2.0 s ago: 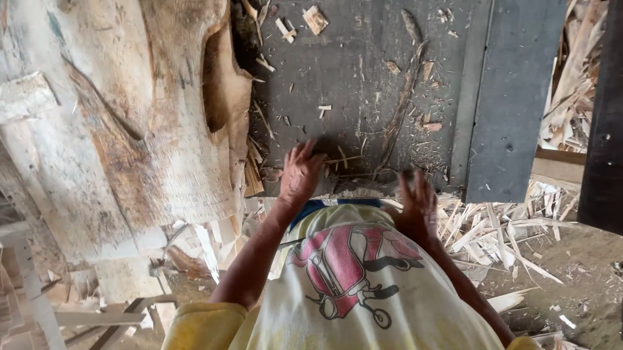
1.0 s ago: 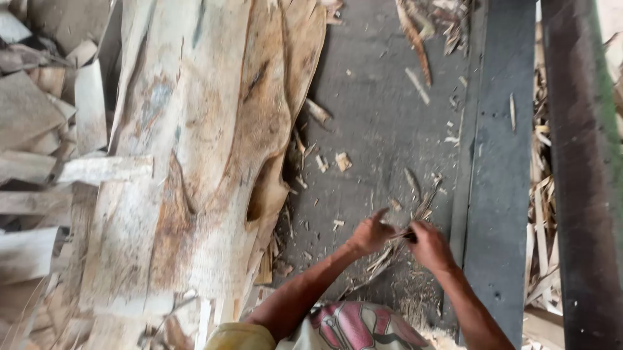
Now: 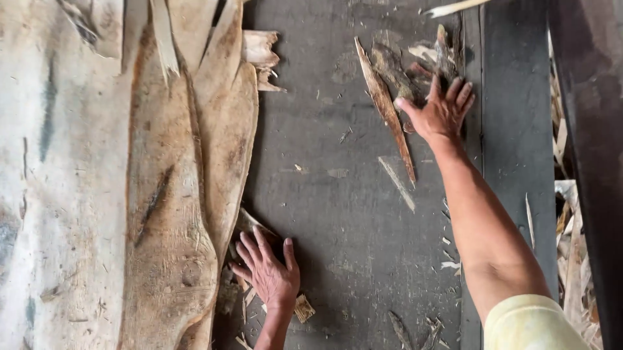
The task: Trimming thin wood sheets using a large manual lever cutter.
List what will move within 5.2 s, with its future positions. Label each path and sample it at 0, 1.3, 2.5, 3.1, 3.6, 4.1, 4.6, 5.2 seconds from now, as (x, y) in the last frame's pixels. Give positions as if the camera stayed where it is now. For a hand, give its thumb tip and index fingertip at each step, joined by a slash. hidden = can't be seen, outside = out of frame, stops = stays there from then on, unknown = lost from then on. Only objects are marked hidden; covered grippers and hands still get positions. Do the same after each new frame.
bunch of dark bark scraps: (414, 78) (254, 271) (260, 289) (248, 310) (270, 348) outside hidden hidden
reddish bark chip: (419, 73) (368, 234) (468, 97) (475, 91) hidden hidden hidden hidden
left hand: (288, 239)/(252, 227) (288, 283)/(284, 260) (281, 276)/(273, 245) (279, 318)/(262, 299) (281, 308)/(261, 287) (392, 291)/(389, 271) outside/(234, 332) outside
right hand: (398, 100)/(442, 71) (290, 280)/(290, 253) (328, 256)/(334, 227) (277, 279)/(278, 243) (307, 292)/(306, 285) (414, 274)/(424, 257) (394, 308)/(416, 289) (412, 334)/(412, 308)

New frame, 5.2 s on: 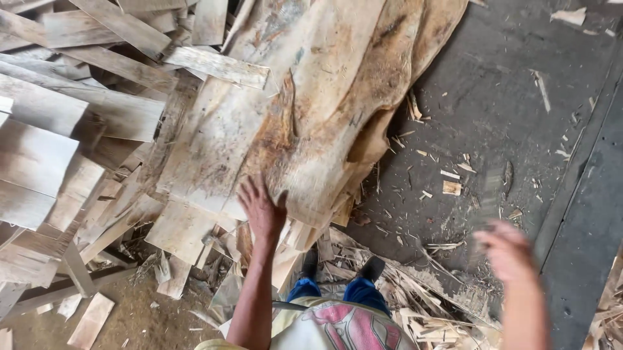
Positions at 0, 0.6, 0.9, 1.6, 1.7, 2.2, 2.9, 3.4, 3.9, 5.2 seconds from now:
irregular knotted wood veneer sheet: (336, 107) (365, 94) (363, 90) (378, 117) (396, 129) (448, 200) (488, 267) (454, 276) (518, 285) (485, 248)
left hand: (286, 191)/(257, 171) (270, 187)/(254, 178) (276, 190)/(252, 168) (291, 226)/(283, 196) (306, 237)/(302, 210) (443, 263)/(428, 219) (463, 304)/(460, 281) (439, 308)/(427, 289) (502, 318)/(499, 298) (486, 255)/(478, 232)
right hand: (488, 234)/(494, 222) (337, 231)/(352, 216) (322, 221)/(343, 208) (353, 213)/(370, 192) (375, 238)/(392, 212) (416, 313)/(438, 290) outside outside outside outside

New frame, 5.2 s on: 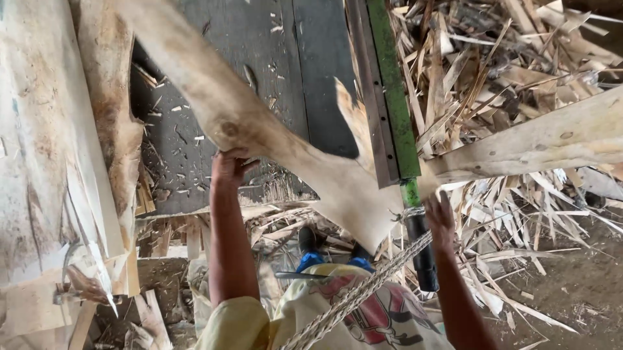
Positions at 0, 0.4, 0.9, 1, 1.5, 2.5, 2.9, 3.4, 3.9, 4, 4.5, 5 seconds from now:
irregular knotted wood veneer sheet: (273, 141) (251, 149) (253, 148) (251, 147) (265, 151) (279, 152) (290, 158) (270, 154) (274, 156) (270, 157) (245, 165) (302, 111)
green cutter lever with blade: (385, 92) (385, 92) (364, 104) (363, 105) (359, 106) (365, 103) (359, 103) (366, 112) (364, 106) (370, 100) (363, 95) (361, 90)
left hand: (247, 148)/(241, 135) (252, 175)/(252, 170) (253, 171)/(248, 167) (252, 170)/(245, 165) (234, 173)/(245, 170) (249, 173)/(248, 172) (276, 174)/(276, 177) (264, 170)/(260, 170) (262, 171)/(259, 172) (263, 172)/(257, 172) (257, 177)/(258, 179) (281, 165)/(278, 154)
right hand: (430, 209)/(424, 199) (434, 195)/(432, 181) (389, 253)/(408, 211) (389, 254)/(405, 213) (385, 251)/(403, 209) (388, 249)/(408, 210) (386, 245)/(403, 211) (405, 251)/(413, 216) (399, 249)/(409, 211) (408, 247)/(418, 209) (389, 241)/(403, 218) (390, 244)/(403, 224)

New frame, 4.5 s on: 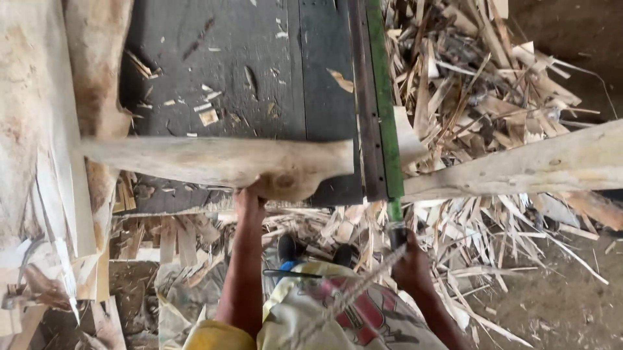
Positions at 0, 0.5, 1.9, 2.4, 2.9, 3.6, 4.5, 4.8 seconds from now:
irregular knotted wood veneer sheet: (243, 163) (308, 114) (323, 90) (286, 102) (303, 103) (319, 104) (308, 124) (283, 113)
green cutter lever with blade: (376, 102) (373, 107) (343, 108) (340, 103) (322, 103) (324, 109) (364, 111) (364, 111)
left hand: (255, 176)/(256, 178) (283, 165)/(280, 154) (306, 130)/(300, 119) (276, 144)/(268, 138) (291, 146)/(287, 139) (306, 150)/(298, 137) (287, 179)/(286, 170) (275, 165)/(271, 152)
right hand: (387, 246)/(401, 224) (391, 247)/(403, 229) (381, 236)/(383, 229) (376, 246)/(387, 230) (384, 251)/(398, 231) (381, 250)/(397, 230) (354, 209)/(348, 213) (370, 223)/(366, 223)

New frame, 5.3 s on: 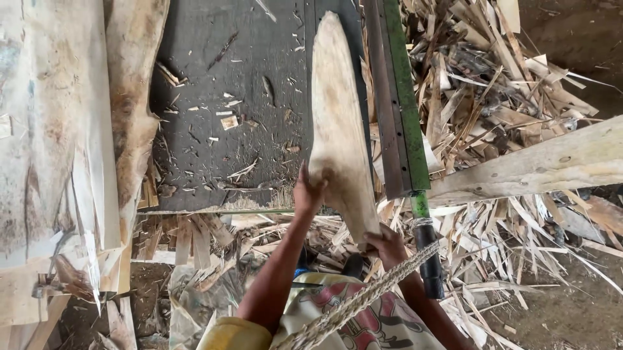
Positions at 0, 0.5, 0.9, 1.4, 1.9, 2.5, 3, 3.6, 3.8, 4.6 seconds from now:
irregular knotted wood veneer sheet: (338, 126) (330, 128) (345, 124) (356, 109) (353, 105) (359, 108) (360, 96) (342, 101) (302, 92) (293, 142)
green cutter lever with blade: (395, 102) (395, 102) (395, 102) (396, 98) (379, 107) (396, 105) (397, 112) stops
left hand: (324, 181)/(310, 164) (345, 183)/(349, 169) (327, 177)/(323, 163) (343, 172)/(330, 144) (349, 161)/(335, 139) (347, 165)/(337, 139) (349, 159)/(340, 135) (335, 158)/(335, 158) (332, 159)/(325, 153) (258, 178)/(256, 171)
right hand: (368, 233)/(367, 226) (355, 253)/(357, 232) (384, 251)/(389, 234) (405, 261)/(428, 229) (399, 255)/(418, 226) (420, 256)/(437, 228) (395, 252)/(415, 229) (413, 259)/(423, 236) (414, 260)/(422, 236) (404, 255)/(425, 236)

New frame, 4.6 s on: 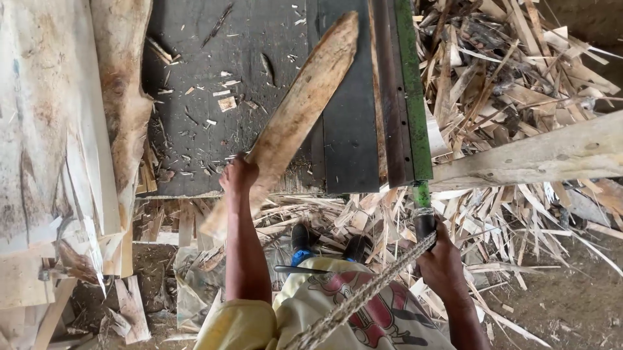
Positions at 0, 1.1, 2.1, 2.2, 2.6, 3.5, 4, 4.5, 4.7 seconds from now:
irregular knotted wood veneer sheet: (289, 124) (248, 126) (257, 121) (252, 114) (314, 107) (324, 99) (346, 89) (351, 83) (353, 84)
green cutter lever with blade: (402, 95) (398, 83) (390, 88) (394, 85) (392, 81) (391, 83) (390, 84) stops
left hand: (253, 164)/(251, 156) (253, 145)/(249, 144) (254, 133)/(239, 138) (254, 130)/(232, 132) (280, 116)/(262, 101) (327, 178)/(327, 177) (339, 166)/(335, 164) (344, 152)/(341, 150) (344, 153)/(341, 152)
right hand: (405, 241)/(426, 221) (408, 246)/(423, 225) (401, 242)/(407, 228) (401, 244)/(412, 226) (396, 243)/(409, 228) (407, 249)/(409, 229) (405, 248)/(413, 223) stops

